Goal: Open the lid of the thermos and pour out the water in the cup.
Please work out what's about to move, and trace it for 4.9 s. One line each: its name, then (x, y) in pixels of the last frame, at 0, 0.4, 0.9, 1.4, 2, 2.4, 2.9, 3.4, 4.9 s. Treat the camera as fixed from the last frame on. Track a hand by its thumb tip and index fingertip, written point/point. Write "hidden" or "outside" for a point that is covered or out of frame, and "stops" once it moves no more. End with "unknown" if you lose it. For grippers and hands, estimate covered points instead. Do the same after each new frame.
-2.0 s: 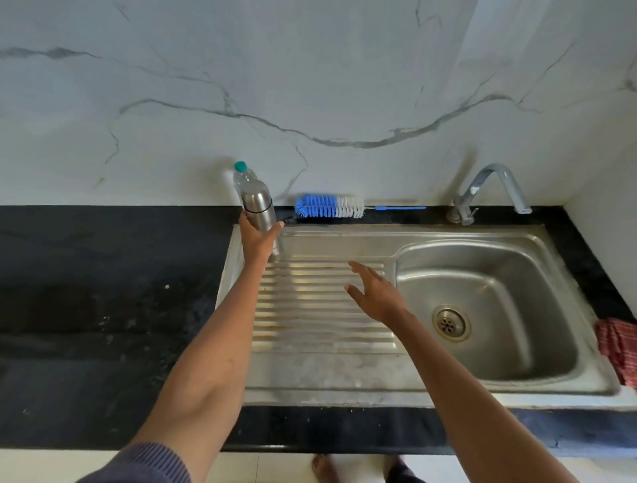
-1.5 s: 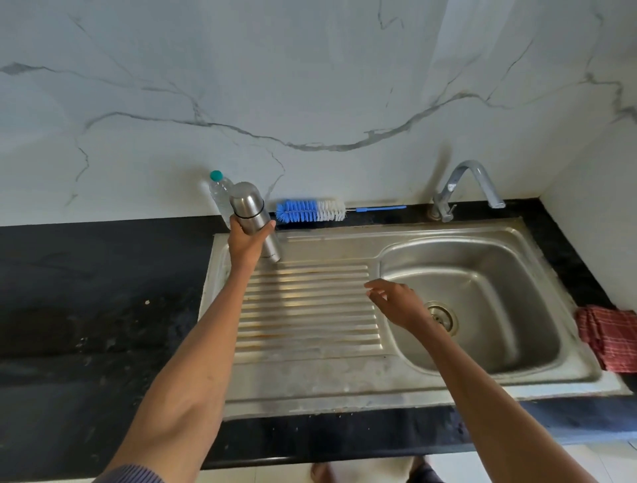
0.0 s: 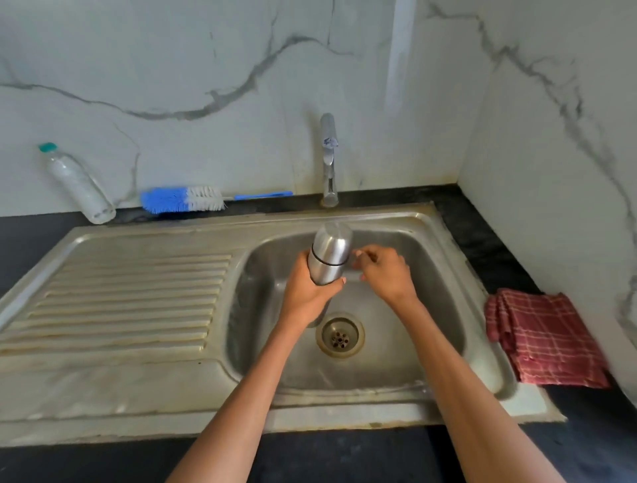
stainless steel thermos body: (320, 284) (307, 284) (294, 278) (318, 286) (308, 288) (317, 272) (339, 269) (344, 261) (333, 266)
steel thermos cup lid: (332, 243) (328, 243) (347, 251) (363, 255) (313, 225) (289, 215) (289, 245) (293, 251) (229, 244)
left hand: (344, 281)/(321, 258) (339, 283)/(308, 253) (328, 281)/(312, 244) (350, 296)/(335, 259) (332, 259)/(312, 242) (326, 246)/(309, 235) (301, 237)/(285, 223) (293, 233)/(289, 239) (247, 242)/(222, 228)
right hand: (359, 252)/(353, 258) (368, 236)/(352, 246) (332, 239)/(352, 234) (348, 240)/(361, 255) (344, 249)/(349, 232) (301, 300)/(315, 259) (334, 294)/(334, 251) (344, 285)/(344, 242) (319, 292)/(334, 247)

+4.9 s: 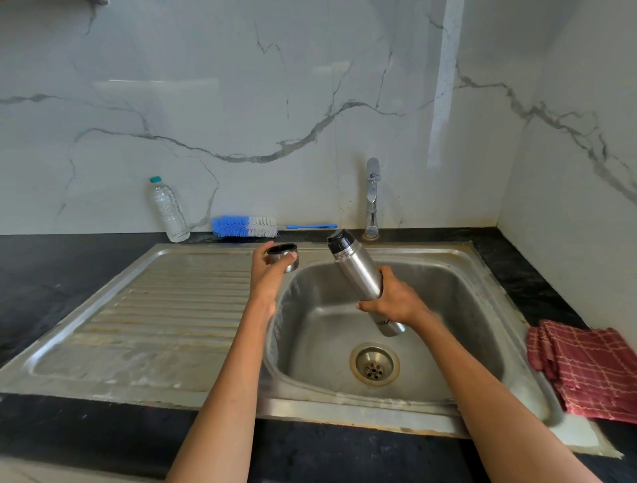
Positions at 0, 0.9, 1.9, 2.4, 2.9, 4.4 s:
stainless steel thermos body: (370, 287) (357, 292) (370, 284) (375, 279) stops
steel thermos cup lid: (282, 257) (263, 257) stops
left hand: (297, 257)/(277, 244) (275, 259)/(246, 239) (339, 227)/(333, 246) (351, 242)/(352, 236) (349, 237)/(351, 237) (348, 246)/(352, 228)
right hand: (356, 309)/(373, 271) (344, 311)/(360, 279) (357, 303)/(370, 269) (364, 300)/(380, 266) stops

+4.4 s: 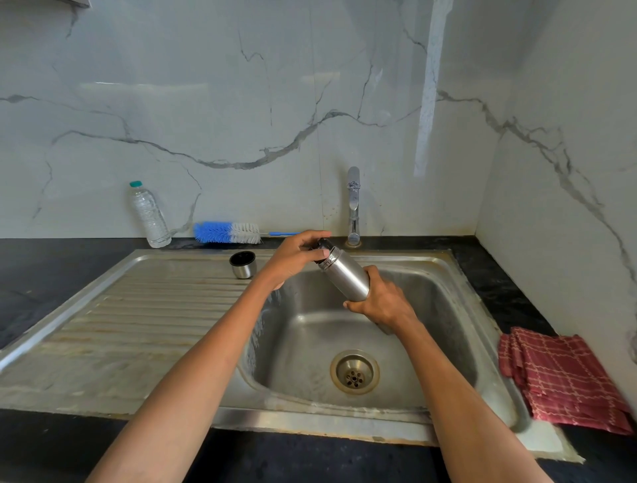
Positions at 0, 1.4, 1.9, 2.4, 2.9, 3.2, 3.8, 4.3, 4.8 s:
stainless steel thermos body: (355, 285) (340, 295) (343, 293) (370, 277) (382, 295) (389, 289) (379, 262) (385, 259) (382, 268)
black thermos stopper: (320, 248) (234, 279) stops
left hand: (328, 254)/(332, 236) (242, 283)/(220, 266) (254, 261)/(237, 247) (292, 266)/(296, 262) (294, 277)/(301, 278) stops
right hand: (345, 306)/(362, 273) (329, 317)/(343, 279) (332, 316)/(348, 281) (364, 301)/(375, 262) (388, 316)/(379, 280) (397, 307)/(382, 276) (401, 271)/(366, 251) (410, 272)/(368, 252) (408, 281)/(374, 261)

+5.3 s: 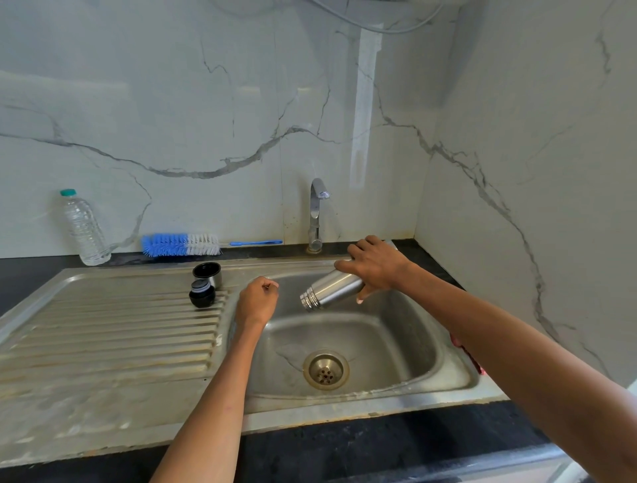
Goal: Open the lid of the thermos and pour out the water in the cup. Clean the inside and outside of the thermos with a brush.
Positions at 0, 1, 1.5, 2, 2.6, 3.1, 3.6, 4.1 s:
stainless steel thermos body: (348, 279) (346, 263) (304, 293) (274, 289) (264, 298) (274, 303) (275, 302) (265, 299)
left hand: (272, 286)/(277, 287) (258, 271)/(254, 270) (299, 264)/(295, 261) (295, 274)/(273, 257) (275, 261)/(253, 261) (289, 270)/(271, 265) (291, 270)/(270, 266) (277, 264)/(254, 262)
right hand: (357, 298)/(338, 260) (339, 284)/(347, 249) (289, 291)/(308, 279) (309, 292)/(311, 286) (302, 269)/(297, 267) (321, 233)/(317, 234) (321, 231)/(320, 226) (263, 250)/(257, 234)

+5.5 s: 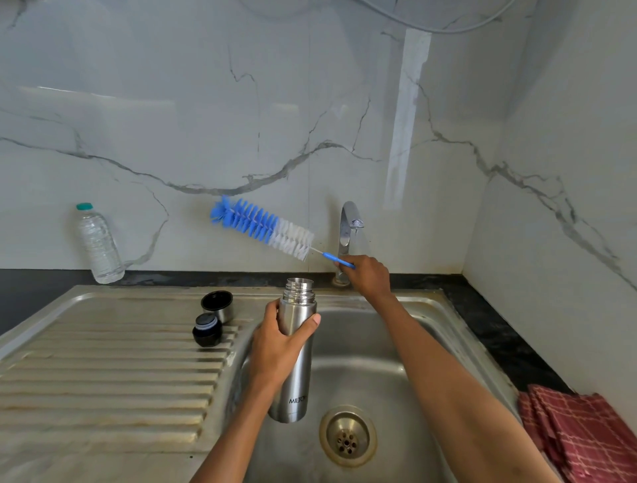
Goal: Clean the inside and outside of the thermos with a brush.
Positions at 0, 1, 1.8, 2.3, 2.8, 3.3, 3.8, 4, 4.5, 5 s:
stainless steel thermos body: (294, 353) (298, 357) (312, 356) (293, 355) (288, 360) (310, 331) (337, 326) (337, 322) (312, 323) (319, 332)
blue and white bottle brush: (290, 238) (277, 264) (433, 302) (406, 337) (347, 294) (412, 310) (485, 336) (477, 340) (450, 306) (427, 268)
left hand: (316, 317)/(296, 309) (324, 324)/(304, 312) (344, 338)/(319, 310) (318, 323)/(293, 310) (312, 321)/(288, 313) (341, 331)/(317, 303) (363, 329)/(339, 301) (364, 326)/(339, 294) (344, 331)/(325, 293) (351, 338)/(336, 298)
right hand: (339, 264)/(343, 262) (328, 275)/(331, 273) (475, 328)/(477, 346) (453, 356)/(462, 358) (390, 322)/(395, 337) (458, 337)/(459, 354) (526, 383)/(530, 394) (530, 379)/(538, 382) (524, 287)/(525, 288) (479, 219)/(478, 218)

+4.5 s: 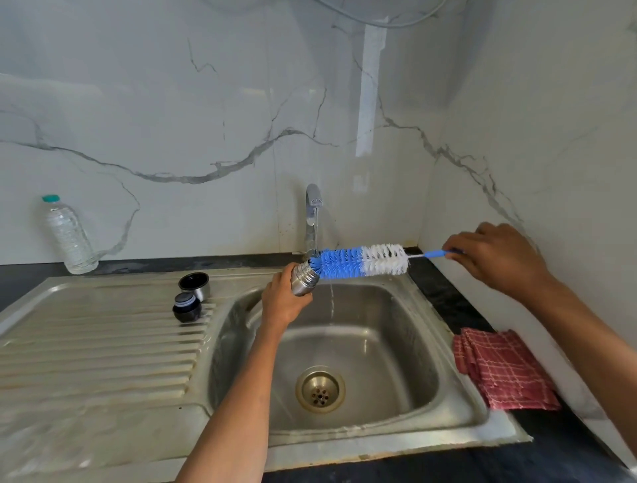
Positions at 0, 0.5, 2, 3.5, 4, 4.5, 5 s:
stainless steel thermos body: (284, 295) (290, 302) (292, 301) (295, 300) stops
blue and white bottle brush: (382, 260) (367, 233) (362, 227) (332, 249) (326, 257) (318, 270) (324, 274)
left hand: (313, 299)/(294, 268) (319, 305)/(304, 271) (320, 302)/(307, 271) (319, 299)/(304, 271) (324, 299)/(308, 268) (324, 299)/(309, 270) (329, 300)/(315, 274)
right hand: (453, 248)/(454, 250) (417, 194)/(417, 193) (409, 194)/(410, 187) (365, 220)/(372, 210) (356, 225)/(359, 214) (345, 247)/(353, 244) (338, 256)/(349, 261)

